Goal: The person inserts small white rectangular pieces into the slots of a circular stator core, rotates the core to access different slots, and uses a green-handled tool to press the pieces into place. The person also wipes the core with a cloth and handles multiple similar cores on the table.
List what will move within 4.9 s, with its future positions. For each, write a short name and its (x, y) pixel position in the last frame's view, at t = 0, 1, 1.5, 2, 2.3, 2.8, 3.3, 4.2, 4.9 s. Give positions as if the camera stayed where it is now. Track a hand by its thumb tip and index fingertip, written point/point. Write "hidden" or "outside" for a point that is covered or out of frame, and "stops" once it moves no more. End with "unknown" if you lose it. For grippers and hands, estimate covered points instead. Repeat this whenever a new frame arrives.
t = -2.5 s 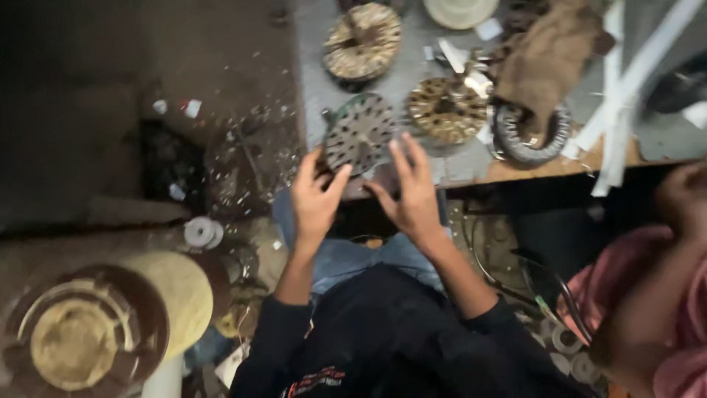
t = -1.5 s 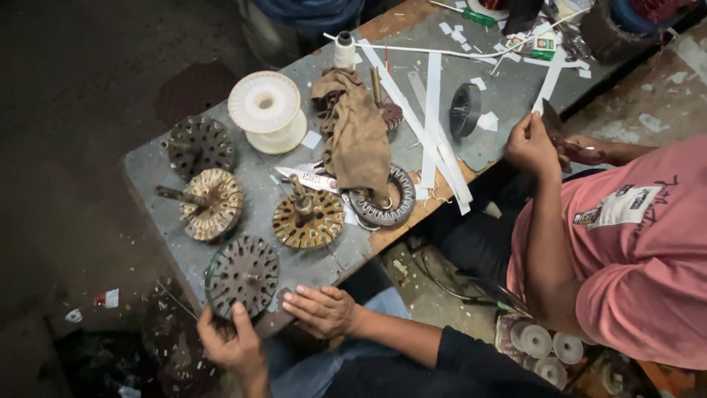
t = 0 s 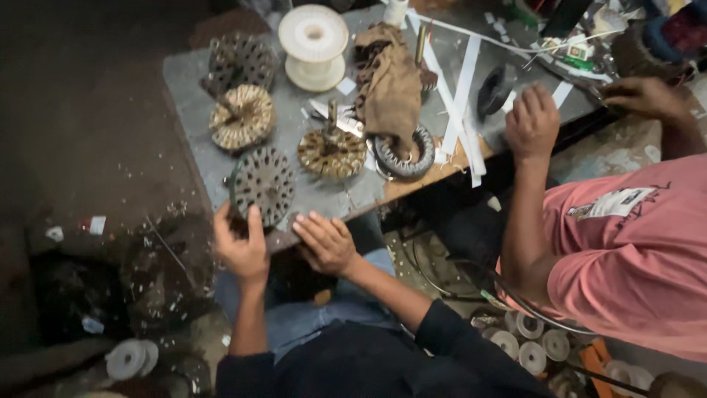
gray and white stator core with green rim: (262, 187) (259, 184) (263, 186) (252, 185) (300, 9) (314, 16) (314, 20) (313, 23) (316, 16)
left hand: (253, 209)/(235, 200) (250, 207)/(231, 200) (255, 207)/(231, 191) (241, 199)/(225, 184) (263, 48)/(286, 4) (323, 28)/(334, 6) (338, 46)/(334, 12) (328, 57)/(331, 28) (332, 5)/outside

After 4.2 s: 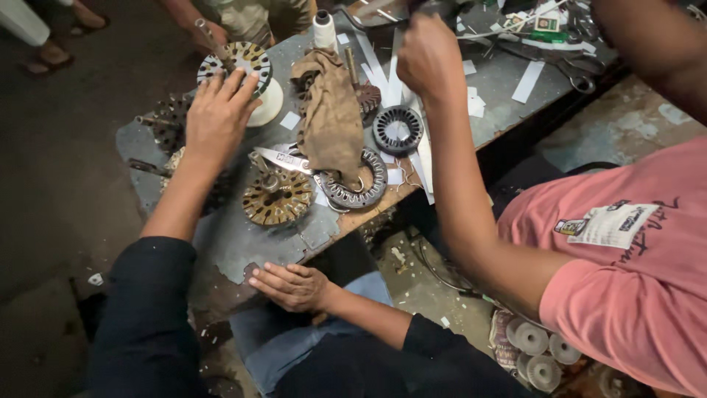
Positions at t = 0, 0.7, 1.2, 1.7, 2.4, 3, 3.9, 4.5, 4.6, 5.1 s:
gray and white stator core with green rim: (235, 71) (231, 68) (227, 67) (221, 76) stops
yellow-brown stator core with shaft: (277, 197) (277, 197) (277, 197) (277, 197) (281, 215) (233, 248) (216, 234) (221, 233) (221, 233) (211, 240)
left hand: (260, 100)/(255, 72) (242, 54)/(229, 36) (220, 48)/(226, 31) (251, 122)/(241, 102) (261, 197)/(258, 181) (200, 230)/(201, 217) (173, 248)/(181, 224) (198, 227)/(197, 213) (198, 224)/(197, 210) (160, 233)/(161, 219)
right hand: (270, 289)/(252, 278) (268, 287)/(254, 273) (267, 283)/(252, 269) (268, 284)/(258, 266) (304, 276)/(299, 260) (299, 185)/(298, 167) (213, 281)/(195, 225) (209, 281)/(193, 222) (209, 282)/(192, 223) (203, 286)/(181, 230)

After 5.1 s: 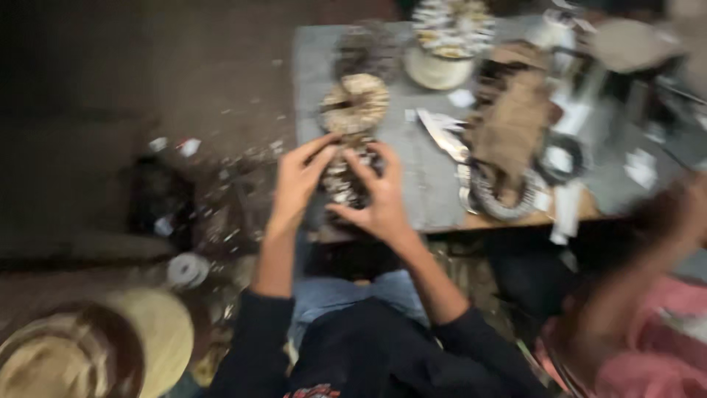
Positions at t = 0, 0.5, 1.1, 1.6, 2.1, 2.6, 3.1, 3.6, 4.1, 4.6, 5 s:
yellow-brown stator core with shaft: (353, 172) (345, 177) (354, 173) (354, 171) (353, 171) (350, 173) (339, 180) (343, 175) (353, 172) stops
left hand: (324, 145)/(328, 133) (326, 157)/(326, 146) (335, 156)/(342, 144) (318, 141)/(316, 131) (343, 152)/(349, 140) (335, 145)/(339, 137) (332, 151)/(339, 141) (317, 143)/(324, 139) (341, 139)/(358, 135) (343, 145)/(352, 138) (339, 147)/(346, 140)
right hand: (331, 209)/(348, 153) (328, 211)/(352, 156) (331, 208)/(352, 153) (331, 209)/(377, 141) (332, 211)/(360, 146) (331, 211)/(365, 142) (328, 221)/(353, 153) (332, 210)/(375, 145) (333, 205)/(368, 144) (332, 208)/(368, 154) (330, 210)/(376, 152)

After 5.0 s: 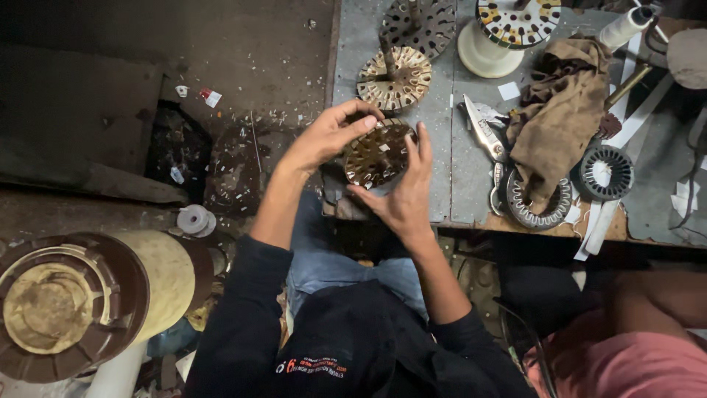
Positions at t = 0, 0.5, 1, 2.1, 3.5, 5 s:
yellow-brown stator core with shaft: (378, 154) (367, 159) (373, 154) (363, 158) (357, 160) (348, 160)
left hand: (371, 123)/(379, 117) (390, 111)/(393, 120) (375, 106)/(383, 116) (373, 130)/(380, 121) (359, 131)/(357, 121) (350, 130)/(331, 118)
right hand: (350, 186)/(410, 134) (351, 188)/(396, 134) (349, 185)/(384, 129) (352, 189)/(376, 140) (349, 193)/(373, 144) (350, 198)/(376, 147)

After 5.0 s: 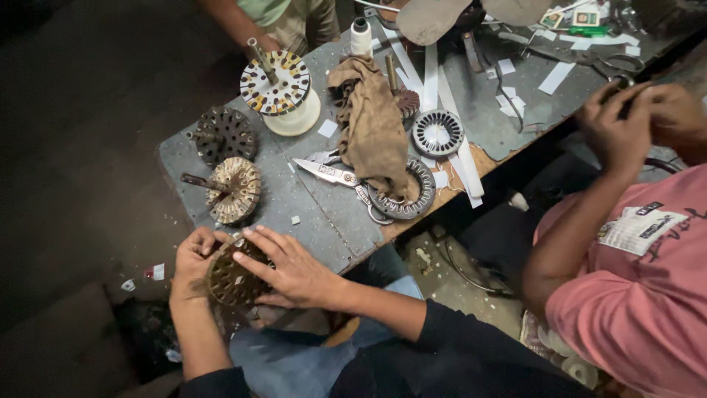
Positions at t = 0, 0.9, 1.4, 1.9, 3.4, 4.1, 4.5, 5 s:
left hand: (230, 244)/(208, 247) (225, 255)/(223, 237) (224, 259)/(221, 245) (217, 258)/(217, 248) (213, 262)/(211, 251) stops

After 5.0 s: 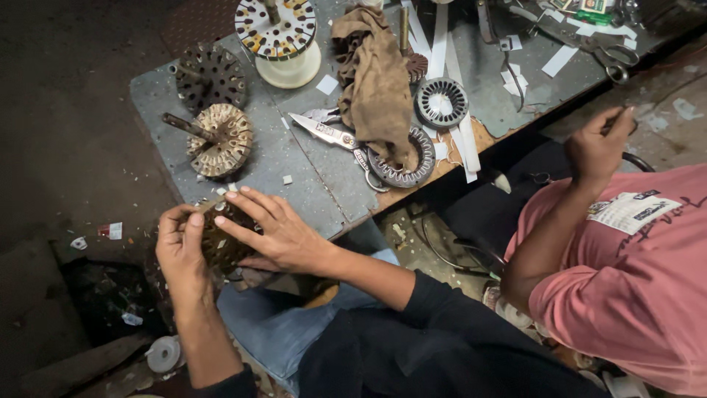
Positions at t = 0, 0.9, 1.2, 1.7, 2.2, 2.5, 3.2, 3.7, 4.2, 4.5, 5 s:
left hand: (196, 214)/(193, 209) (194, 219)/(191, 212) (195, 218)/(193, 211) (196, 215)/(194, 209) (195, 215)/(193, 211) (191, 216)/(192, 211) (186, 219)/(197, 214) (192, 221)/(198, 211) (203, 211)/(204, 201) (202, 211)/(201, 200) (160, 207)/(158, 194)

